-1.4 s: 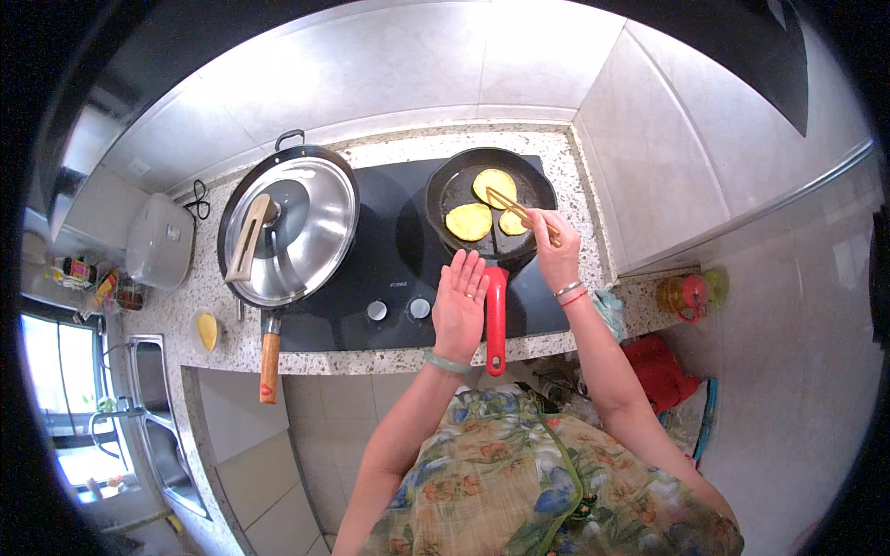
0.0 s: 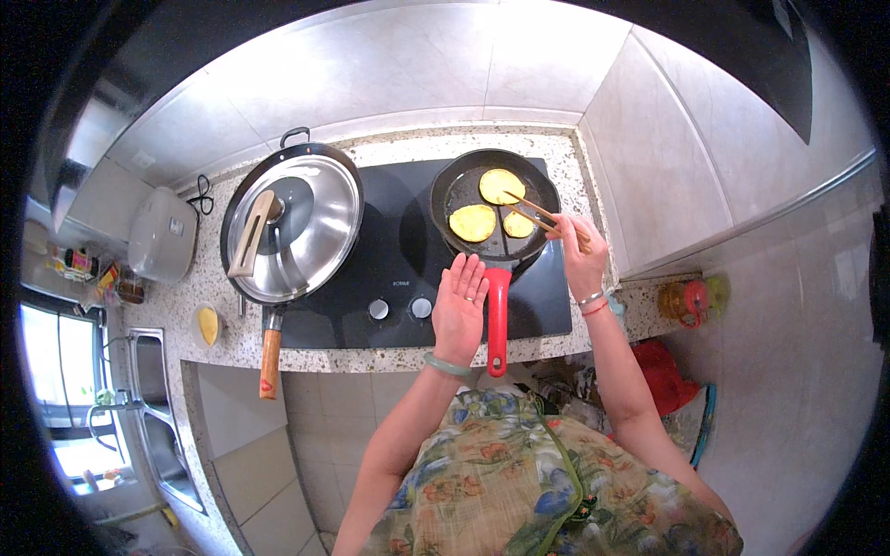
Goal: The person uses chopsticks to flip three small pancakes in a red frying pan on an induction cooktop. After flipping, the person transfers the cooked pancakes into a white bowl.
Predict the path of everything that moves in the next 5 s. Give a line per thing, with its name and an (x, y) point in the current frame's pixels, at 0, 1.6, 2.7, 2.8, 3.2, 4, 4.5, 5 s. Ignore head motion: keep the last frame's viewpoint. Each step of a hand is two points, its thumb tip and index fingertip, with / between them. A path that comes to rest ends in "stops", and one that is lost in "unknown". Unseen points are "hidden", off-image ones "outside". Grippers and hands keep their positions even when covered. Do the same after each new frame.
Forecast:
wooden chopsticks: (547, 222) (545, 212) (545, 217) (549, 216) (564, 206) (527, 218) (520, 217) (515, 212)
right hand: (562, 220)/(555, 218) (562, 208)/(551, 206) (559, 218)/(551, 216) (564, 215)/(554, 215) (599, 201)/(578, 202) (535, 225)/(531, 215) (527, 227)/(524, 215) (523, 222)/(519, 212)

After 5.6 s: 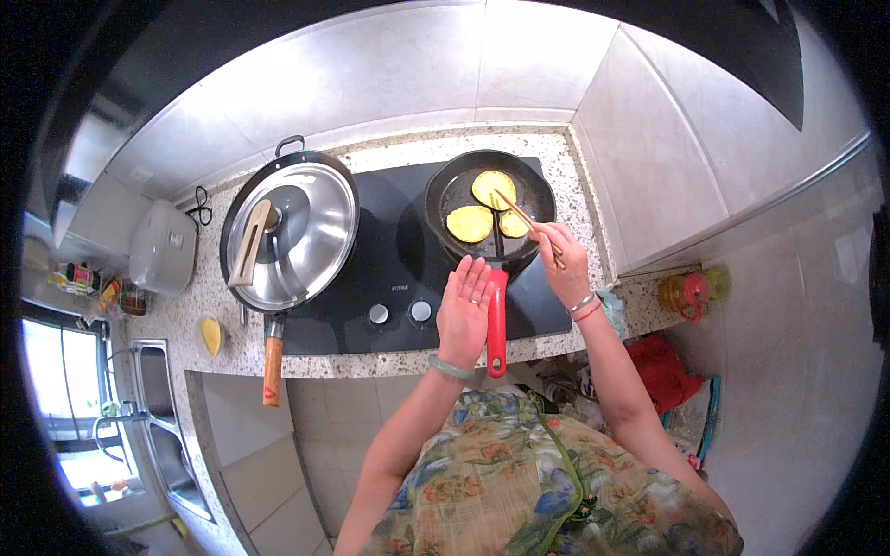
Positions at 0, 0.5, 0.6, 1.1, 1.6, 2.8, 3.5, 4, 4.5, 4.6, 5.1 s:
wooden chopsticks: (530, 224) (529, 234) (530, 234) (531, 228) (525, 226) (512, 207) (519, 217) (529, 226) (548, 243) (550, 248) (549, 255)
right hand: (544, 235)/(537, 226) (542, 244)/(536, 236) (543, 244)/(536, 236) (543, 236)/(538, 228) (539, 233)/(533, 226) (521, 214)/(516, 205) (527, 226)/(524, 216) (540, 235)/(535, 226) (565, 247)/(558, 242) (569, 254)/(562, 248) (563, 259)/(556, 256)

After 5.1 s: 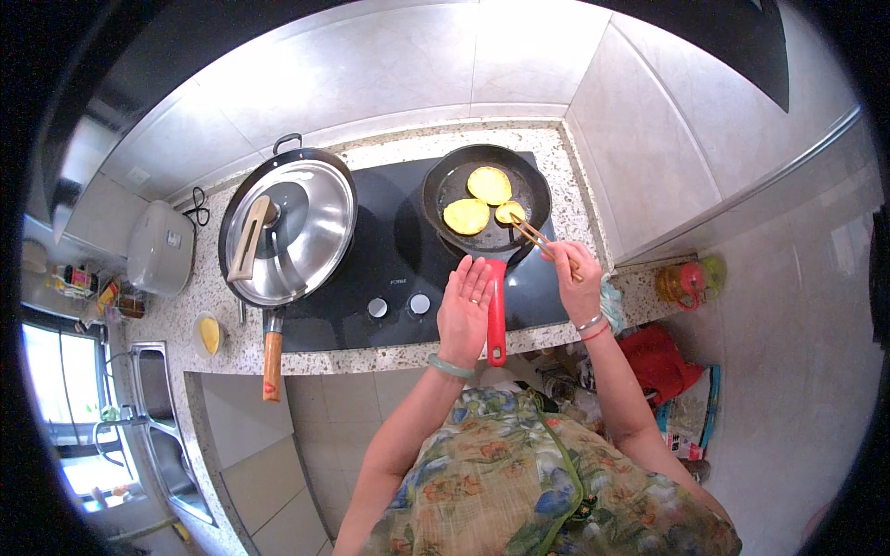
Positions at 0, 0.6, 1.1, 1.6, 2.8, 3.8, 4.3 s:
wooden chopsticks: (547, 245) (577, 225) (559, 233) (553, 240) (516, 246) (538, 228) (497, 238)
right hand: (560, 248)/(553, 245) (608, 215)/(591, 219) (573, 235)/(566, 235) (566, 244)/(560, 243) (532, 249)/(525, 245) (568, 213)/(552, 220) (507, 248)/(503, 238)

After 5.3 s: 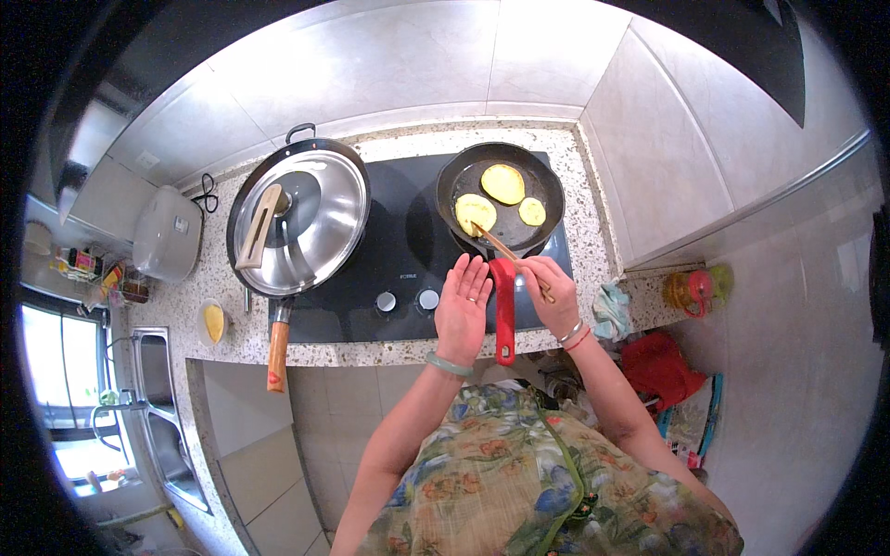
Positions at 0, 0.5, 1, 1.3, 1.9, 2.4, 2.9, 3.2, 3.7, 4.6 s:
wooden chopsticks: (513, 259) (505, 233) (506, 245) (512, 245) (509, 247) (515, 242) (510, 242) (516, 254) stops
left hand: (449, 270)/(466, 255) (450, 268)/(465, 255) (444, 271)/(459, 256) (450, 276)/(461, 269) (471, 282)/(485, 282) (470, 282)/(486, 284) (469, 282)/(485, 284) (472, 281)/(488, 284) (472, 282)/(489, 285) (475, 285)/(496, 286)
right hand: (527, 270)/(523, 263) (514, 244)/(511, 234) (516, 255)/(513, 246) (522, 255)/(519, 246) (520, 255)/(517, 248) (527, 248)/(523, 241) (526, 246)/(522, 241) (532, 258)/(527, 253) (533, 258)/(528, 252) (530, 252)/(525, 246)

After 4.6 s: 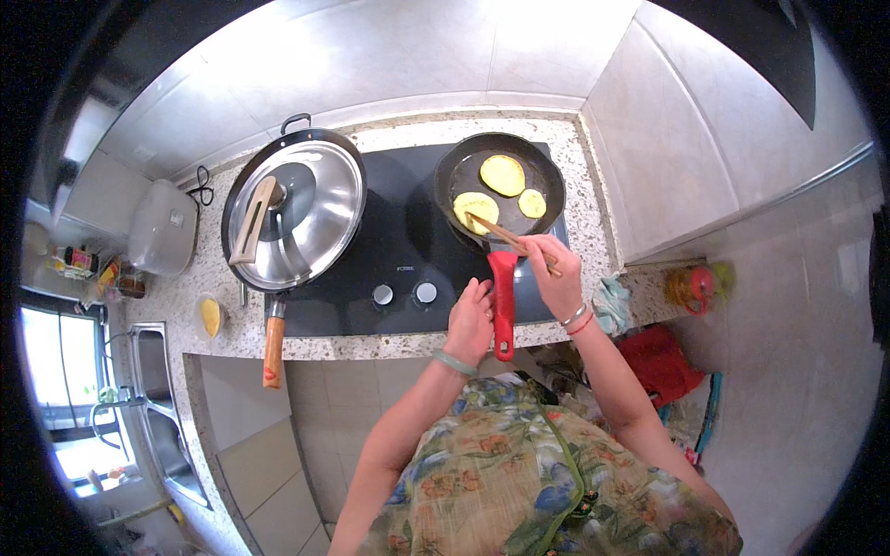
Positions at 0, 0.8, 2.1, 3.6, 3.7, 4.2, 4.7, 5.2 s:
wooden chopsticks: (516, 242) (530, 228) (548, 182) (518, 213) (517, 213) (521, 218) (564, 240) (563, 241)
right hand: (530, 246)/(525, 239) (548, 227)/(539, 225) (567, 181)/(552, 181) (522, 229)/(520, 219) (522, 231)/(520, 220) (530, 232)/(527, 223) (579, 247)/(572, 240) (568, 246)/(565, 241)

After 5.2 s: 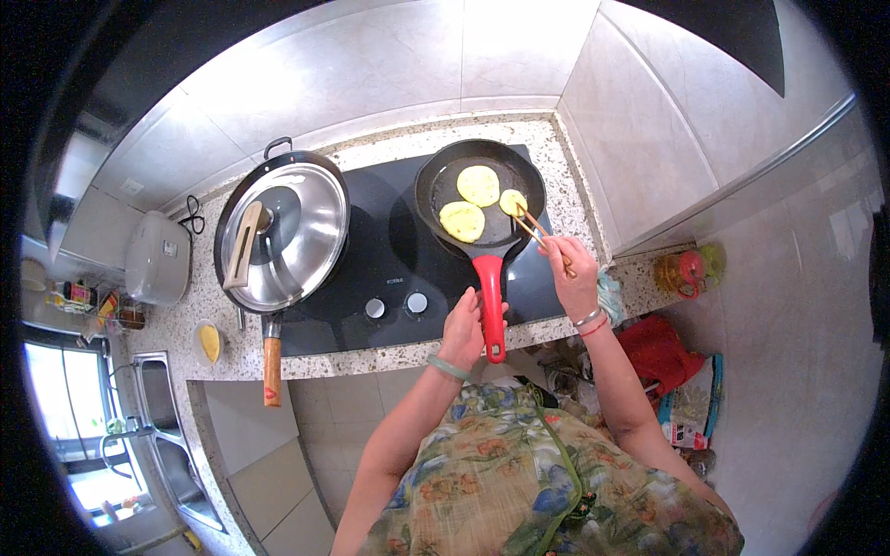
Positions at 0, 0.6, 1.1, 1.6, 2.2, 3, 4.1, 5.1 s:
wooden chopsticks: (545, 239) (570, 229) (559, 225) (536, 241) (513, 232) (492, 215) (507, 209) (523, 234)
right hand: (551, 244)/(548, 239) (607, 228)/(586, 230) (573, 232)/(568, 225) (541, 256)/(540, 244) (518, 244)/(517, 234) (498, 227)/(496, 217) (513, 219)/(510, 209) (542, 230)/(530, 225)

